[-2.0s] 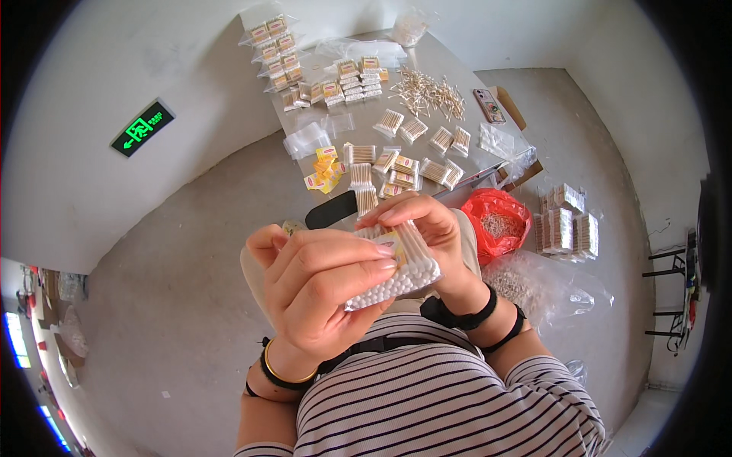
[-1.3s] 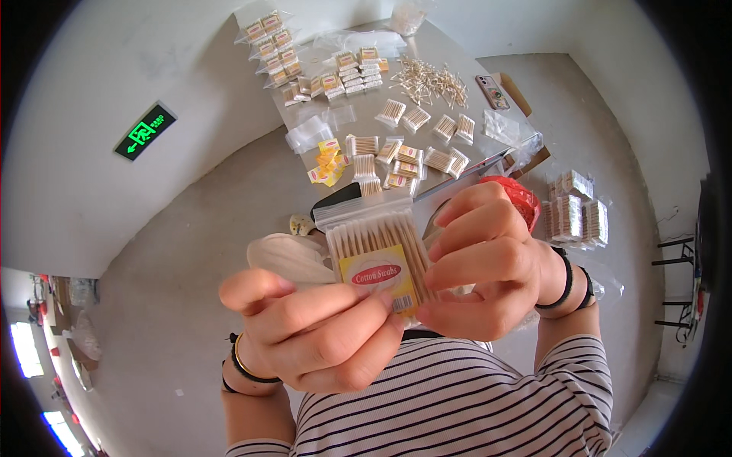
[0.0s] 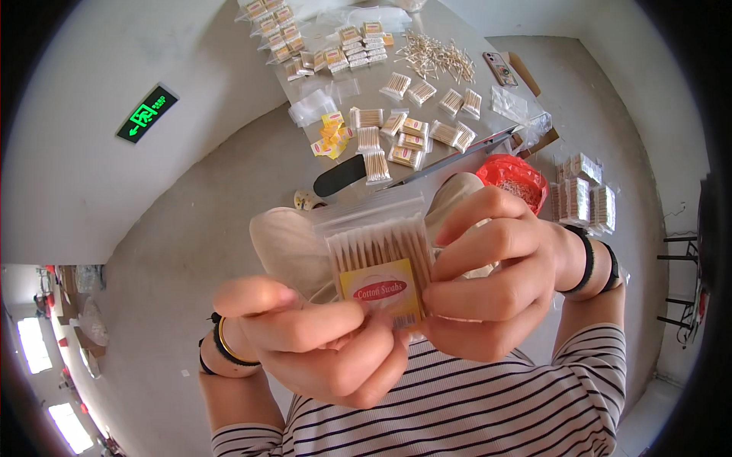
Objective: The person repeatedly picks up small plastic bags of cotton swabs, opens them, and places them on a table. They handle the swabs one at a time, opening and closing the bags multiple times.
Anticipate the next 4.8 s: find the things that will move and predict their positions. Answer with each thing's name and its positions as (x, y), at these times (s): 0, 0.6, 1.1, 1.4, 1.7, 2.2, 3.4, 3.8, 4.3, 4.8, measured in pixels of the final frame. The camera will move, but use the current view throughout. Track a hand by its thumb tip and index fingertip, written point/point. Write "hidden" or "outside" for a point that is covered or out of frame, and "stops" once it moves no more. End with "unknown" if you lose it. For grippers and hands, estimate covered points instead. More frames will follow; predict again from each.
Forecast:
clear zip bag of cotton swabs with yellow label: (381, 272) (391, 277) (395, 267) (387, 240) (370, 216) (365, 216) (369, 188) (373, 189) (379, 191) (385, 193)
left hand: (387, 322)/(397, 345) (408, 285)/(390, 259) (397, 280)/(392, 248) (391, 268)/(391, 241) (377, 251)/(383, 235) (368, 259)/(383, 244) (362, 182)/(331, 114) (362, 172)/(341, 114) (378, 182)/(348, 112) (403, 207)/(361, 115)
right hand: (432, 304)/(434, 326) (424, 287)/(415, 257) (420, 279)/(418, 241) (420, 272)/(417, 238) (423, 257)/(423, 234) (429, 260)/(432, 241) (409, 220)/(405, 202) (412, 214)/(402, 198) (415, 228)/(402, 196) (415, 220)/(407, 201)

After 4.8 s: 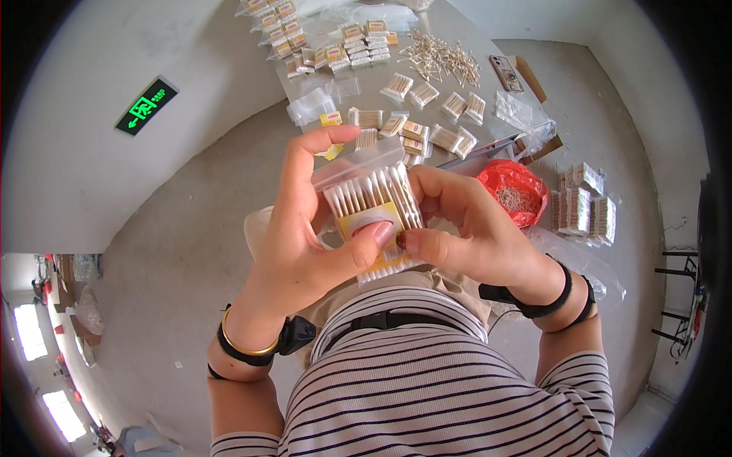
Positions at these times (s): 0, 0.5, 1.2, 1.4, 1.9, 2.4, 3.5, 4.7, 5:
clear zip bag of cotton swabs with yellow label: (369, 213) (369, 191) (371, 195) (369, 195) (358, 180) (350, 166) (355, 163) (357, 175) (359, 172)
left hand: (387, 229)/(348, 126) (383, 235)/(334, 132) (381, 239)/(338, 134) (382, 243)/(340, 141) (376, 225)/(335, 143) (378, 208)/(334, 123) (384, 208)/(348, 122) (365, 190)/(339, 124) (375, 193)/(353, 123)
right hand: (399, 243)/(393, 220) (400, 233)/(399, 205) (399, 234)/(398, 204) (396, 232)/(389, 204) (393, 232)/(383, 176) (395, 212)/(389, 141) (415, 211)/(417, 134) (414, 222)/(418, 145) (421, 216)/(425, 150)

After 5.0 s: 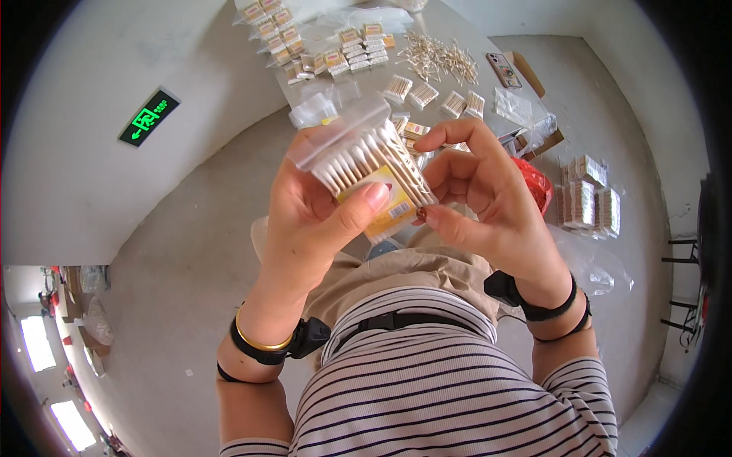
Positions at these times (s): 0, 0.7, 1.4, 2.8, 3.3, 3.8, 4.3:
clear zip bag of cotton swabs with yellow label: (364, 171) (370, 174) (382, 196) (388, 226) (394, 230) (383, 235) (383, 242)
left hand: (380, 190)/(355, 124) (349, 158)/(341, 130) (364, 203)/(355, 180) (393, 253)/(381, 221) (406, 274)/(364, 257) (376, 290)/(380, 301) (374, 295)/(382, 317)
right hand: (426, 211)/(426, 147) (413, 227)/(413, 145) (422, 188)/(406, 154) (397, 241)/(386, 202) (415, 245)/(403, 233) (409, 272)/(416, 259) (410, 268)/(418, 275)

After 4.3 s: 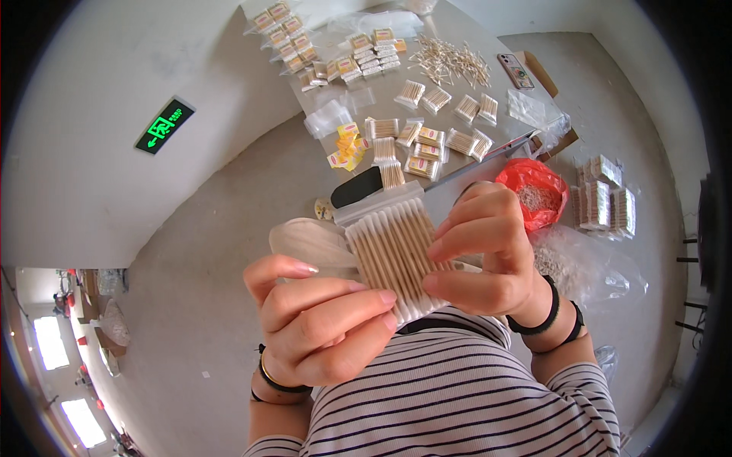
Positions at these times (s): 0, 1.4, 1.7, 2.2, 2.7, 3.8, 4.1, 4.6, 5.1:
clear zip bag of cotton swabs with yellow label: (395, 255) (393, 267) (393, 275) (400, 278) (400, 283) (397, 269) (398, 269) (391, 276) (376, 274)
left hand: (386, 305)/(392, 327) (391, 283)/(391, 268) (394, 283)/(389, 271) (395, 295)/(380, 271) (402, 300)/(388, 271) (397, 289)/(375, 265) (395, 293)/(377, 268) (385, 295)/(345, 256) (369, 296)/(322, 259)
right hand: (421, 279)/(427, 287) (425, 281)/(425, 260) (424, 280)/(424, 264) (427, 308)/(419, 263) (416, 300)/(407, 264) (411, 290)/(402, 259) (415, 291)/(403, 260) (404, 290)/(390, 257) (394, 291)/(378, 260)

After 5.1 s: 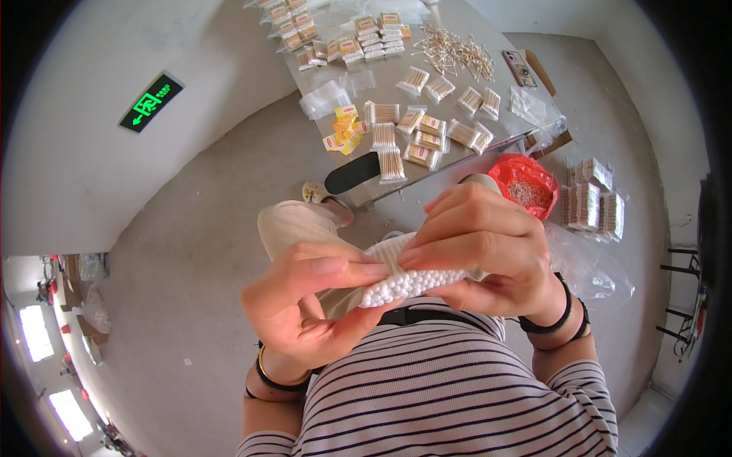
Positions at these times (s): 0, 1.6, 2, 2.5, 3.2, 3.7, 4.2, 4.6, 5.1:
clear zip bag of cotton swabs with yellow label: (404, 273) (405, 251) (395, 247) (332, 150) (340, 148) (367, 160) (363, 143) (364, 149) (311, 127)
left hand: (389, 295)/(350, 257) (408, 243)/(395, 213) (400, 245)/(381, 216) (315, 156)/(324, 138) (337, 146)/(349, 143) (327, 192)/(349, 191) (255, 208)/(284, 186) (257, 205)/(287, 185) (297, 150)/(305, 130)
right hand: (419, 290)/(408, 258) (389, 272)/(379, 235) (393, 270)/(378, 223) (374, 188)/(377, 162) (351, 124)/(367, 137) (367, 148)/(380, 151) (366, 145)/(374, 148) (363, 141)/(372, 143) (339, 110)/(326, 124)

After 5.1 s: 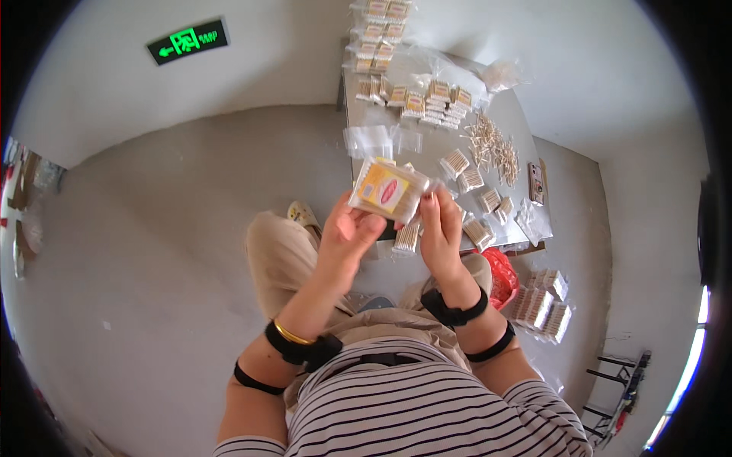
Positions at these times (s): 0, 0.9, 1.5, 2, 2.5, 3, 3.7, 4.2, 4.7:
clear zip bag of cotton swabs with yellow label: (390, 191) (489, 316) (490, 334) (485, 324) (496, 315) (494, 319) (496, 277) (495, 267) (503, 268)
left hand: (376, 213)/(375, 186) (514, 334)/(533, 304) (505, 347)/(524, 321) (507, 340)/(520, 312) (512, 332)/(550, 312) (502, 333)/(545, 312) (508, 275)/(499, 212) (502, 253)/(491, 206) (526, 286)/(510, 208)
right hand: (425, 191)/(403, 194) (454, 293)/(449, 280) (453, 332)/(450, 302) (460, 316)/(459, 296) (468, 311)/(466, 294) (470, 312)/(466, 303) (474, 324)/(474, 312) (476, 316)/(479, 298) (475, 315)/(477, 298)

